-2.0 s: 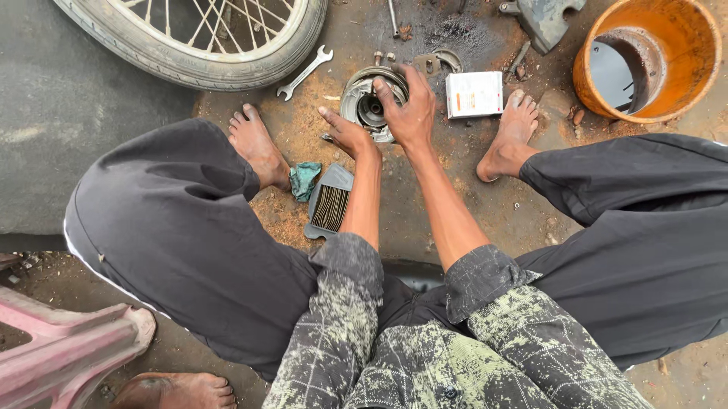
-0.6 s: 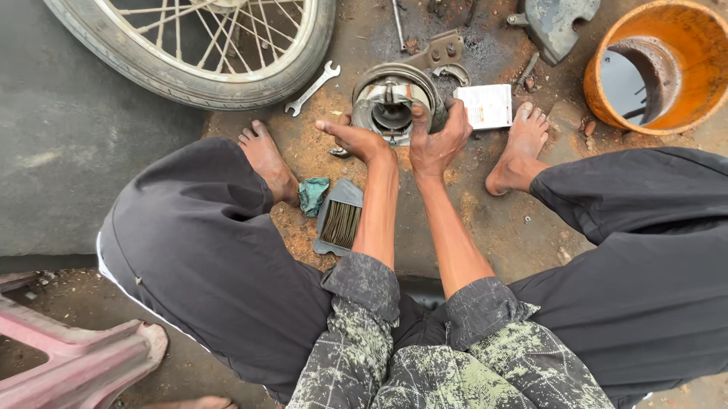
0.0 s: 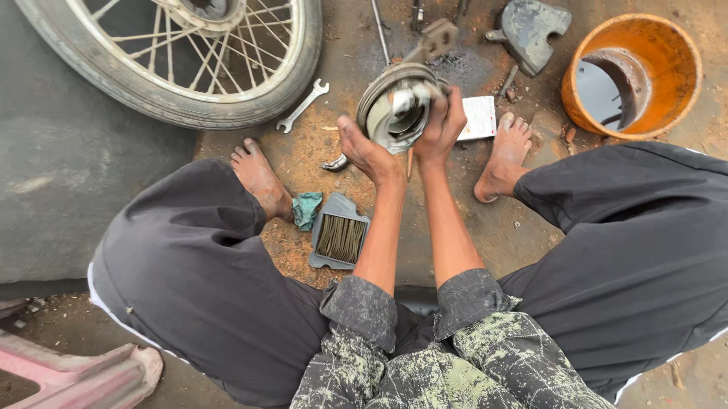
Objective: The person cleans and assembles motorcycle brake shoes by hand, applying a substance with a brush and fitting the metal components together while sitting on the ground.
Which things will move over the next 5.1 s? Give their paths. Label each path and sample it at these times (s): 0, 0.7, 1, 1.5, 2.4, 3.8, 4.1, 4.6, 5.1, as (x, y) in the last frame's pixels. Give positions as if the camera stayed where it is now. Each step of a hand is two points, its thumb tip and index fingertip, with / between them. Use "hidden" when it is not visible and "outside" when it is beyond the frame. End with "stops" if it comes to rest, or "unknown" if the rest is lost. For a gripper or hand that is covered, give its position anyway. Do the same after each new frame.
round metal drum brake plate with shoes and lever: (400, 108) (387, 116) (389, 110) (386, 107) (421, 120) (397, 172) stops
left hand: (338, 126)/(356, 114) (340, 117)/(372, 93) (344, 112)/(369, 91) (335, 114)/(368, 83) (367, 118)/(402, 100) (384, 170)/(368, 174) (390, 176)/(379, 197) (387, 175)/(372, 184) (386, 177)/(371, 187)
right hand: (445, 105)/(439, 93) (383, 150)/(409, 74) (373, 155)/(416, 62) (388, 159)/(420, 63) (509, 79)/(444, 79) (425, 166)/(428, 162) (401, 175)/(422, 181) (401, 174)/(419, 183) (400, 175)/(419, 175)

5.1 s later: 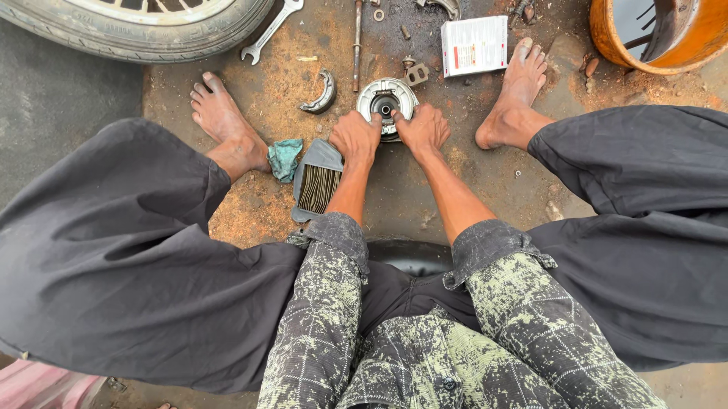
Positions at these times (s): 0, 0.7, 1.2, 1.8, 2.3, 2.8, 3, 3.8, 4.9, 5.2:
round metal drum brake plate with shoes and lever: (386, 108) (383, 104) (380, 109) (377, 77) (385, 59) (388, 57) (388, 58) (374, 85) (375, 101) (375, 102)
left hand: (377, 115)/(360, 127) (356, 133)/(367, 111) (364, 132)/(368, 117) (383, 45)/(365, 64) (387, 16)/(361, 41) (381, 8)/(360, 42) (381, 14)/(361, 48) (360, 43)/(359, 57) (366, 59)/(363, 73) (367, 60)/(366, 73)
right hand: (395, 113)/(417, 112) (403, 137)/(391, 113) (389, 135)/(390, 126) (386, 72)/(387, 77) (393, 24)/(402, 50) (392, 12)/(416, 43) (391, 15)/(411, 45) (384, 63)/(397, 88) (380, 80)/(391, 104) (380, 80)/(390, 106)

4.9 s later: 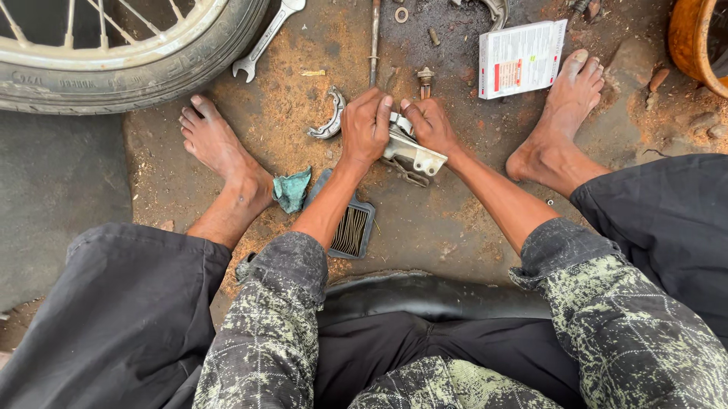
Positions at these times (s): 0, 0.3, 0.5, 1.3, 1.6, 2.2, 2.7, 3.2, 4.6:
round metal drum brake plate with shoes and lever: (399, 136) (399, 136) (397, 136) (395, 120) (389, 111) (389, 119) (390, 120) (404, 146) (410, 169)
left hand: (389, 96)/(386, 108) (390, 94)/(389, 104) (387, 95)/(386, 104) (395, 100)/(385, 104) (356, 67)/(364, 82) (362, 69)/(360, 99) (363, 76)/(360, 99) (379, 118)/(372, 123) (380, 142)/(384, 138)
right hand: (404, 104)/(417, 128) (404, 104)/(415, 131) (402, 102)/(416, 128) (403, 101)/(416, 113) (388, 127)/(400, 127) (412, 123)/(427, 115) (409, 129)/(428, 112) (446, 104)/(434, 112) (442, 131)/(442, 132)

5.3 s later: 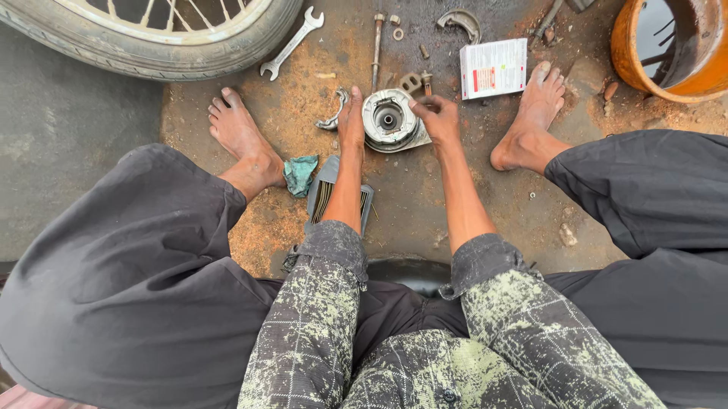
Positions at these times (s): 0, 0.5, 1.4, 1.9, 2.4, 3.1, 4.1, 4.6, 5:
round metal drum brake plate with shoes and lever: (389, 119) (401, 57) (485, 50) (474, 70) (468, 75) (469, 79) (498, 81) (433, 42) (411, 44)
left hand: (355, 89)/(356, 98) (364, 23)/(401, 24) (520, 146)/outside (498, 134)/outside (493, 165)/outside (486, 166)/outside (407, 214)/outside (395, 42)/outside (392, 34)/outside
right hand: (411, 105)/(415, 103) (423, 33)/(426, 34) (562, 153)/(462, 80) (533, 158)/(464, 94) (512, 193)/(470, 61) (518, 203)/(473, 46) (536, 186)/outside (518, 95)/(449, 48) (483, 28)/(424, 54)

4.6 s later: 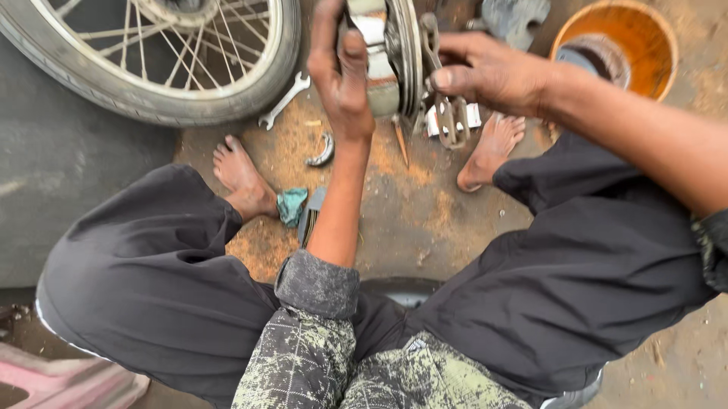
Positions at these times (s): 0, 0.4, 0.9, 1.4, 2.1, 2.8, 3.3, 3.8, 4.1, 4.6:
round metal drum brake plate with shoes and lever: (384, 51) (373, 59) (382, 110) (375, 122) (353, 140) stops
orange-handled pointed tool with metal cap: (400, 139) (400, 139) (400, 139) (406, 112) (409, 99) (395, 115) (389, 119) (390, 118) (388, 129) (386, 113)
left hand: (355, 42)/outside (358, 46)/outside (388, 88)/(377, 69) (383, 120)/(368, 103) (358, 148)/(346, 107) (368, 134)/(352, 109) (364, 132)/(351, 109) (362, 130)/(350, 109) (357, 126)/(348, 109) (353, 123)/(345, 106)
right hand: (441, 77)/(402, 64) (415, 40)/(387, 72) (423, 90)/(428, 95) (406, 140)/(410, 133) (403, 122)/(413, 107) (385, 126)/(400, 110) (380, 133)/(388, 122) (378, 131)/(383, 124) (376, 140)/(384, 134) (374, 130)/(383, 121)

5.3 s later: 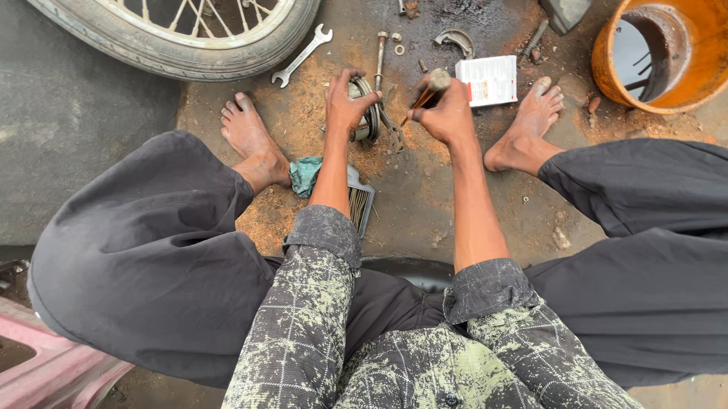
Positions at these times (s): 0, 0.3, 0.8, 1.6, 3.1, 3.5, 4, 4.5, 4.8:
round metal drum brake plate with shoes and lever: (363, 110) (365, 108) (367, 109) (365, 114) (355, 117) (348, 120) (345, 128) (347, 152) (336, 150)
orange-handled pointed tool with metal cap: (424, 95) (422, 99) (419, 105) (419, 118) (409, 104) (406, 102) (384, 111) (392, 117) (380, 129)
left hand: (379, 98)/(362, 76) (379, 97)/(361, 75) (381, 95)/(361, 72) (377, 100)/(357, 78) (363, 98)/(337, 81) (359, 106)/(335, 87) (341, 118)/(330, 98) (328, 143)/(324, 122) (320, 139)/(311, 125)
right hand: (411, 114)/(420, 97) (417, 115)/(416, 106) (417, 112)/(413, 102) (412, 130)/(415, 117) (397, 124)/(403, 115) (394, 116)/(399, 107) (374, 124)/(381, 116) (379, 122)/(382, 118) (375, 131)/(373, 117)

